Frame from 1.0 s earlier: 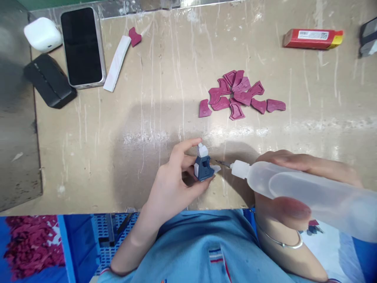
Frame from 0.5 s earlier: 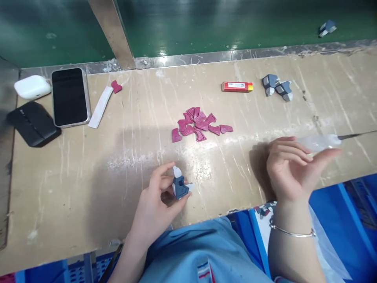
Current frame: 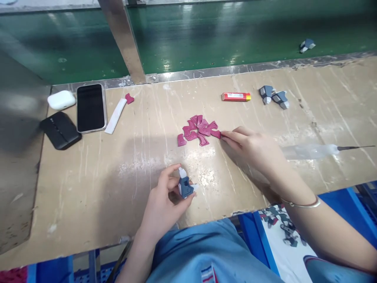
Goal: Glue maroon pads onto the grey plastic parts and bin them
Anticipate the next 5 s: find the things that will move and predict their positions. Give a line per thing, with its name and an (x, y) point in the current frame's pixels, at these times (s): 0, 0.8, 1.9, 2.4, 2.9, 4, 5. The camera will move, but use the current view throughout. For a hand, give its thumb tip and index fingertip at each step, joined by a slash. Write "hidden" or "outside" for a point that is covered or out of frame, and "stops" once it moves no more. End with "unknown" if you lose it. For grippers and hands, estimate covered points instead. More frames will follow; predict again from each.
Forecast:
blue-grey and white plastic part: (186, 185) (184, 185) (179, 186) (180, 189) (196, 190) (196, 193) (203, 201)
maroon pad: (216, 134) (186, 187) (177, 189) (177, 193) (193, 197) (199, 199) (206, 208)
left hand: (190, 192)/(180, 167) (190, 196)/(183, 167) (193, 193)/(177, 170) (196, 200)/(178, 176) (187, 199)/(197, 184) (201, 200)/(195, 188) (198, 202)/(195, 198)
right hand: (223, 137)/(219, 136) (197, 193)/(183, 193) (185, 196)/(183, 193) (188, 199)/(184, 203) (191, 198)/(205, 175) (198, 197)/(201, 190) (198, 203)/(199, 198)

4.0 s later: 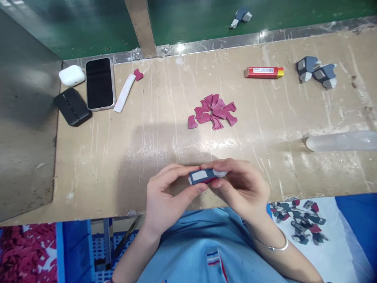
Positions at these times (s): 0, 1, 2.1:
blue-grey and white plastic part: (205, 175) (212, 185) (274, 169)
maroon pad: (208, 182) (214, 192) (275, 177)
left hand: (210, 183)/(205, 171) (205, 186)/(204, 181) (249, 164)/(267, 165)
right hand: (207, 180)/(211, 172) (206, 186)/(208, 181) (271, 172)/(273, 162)

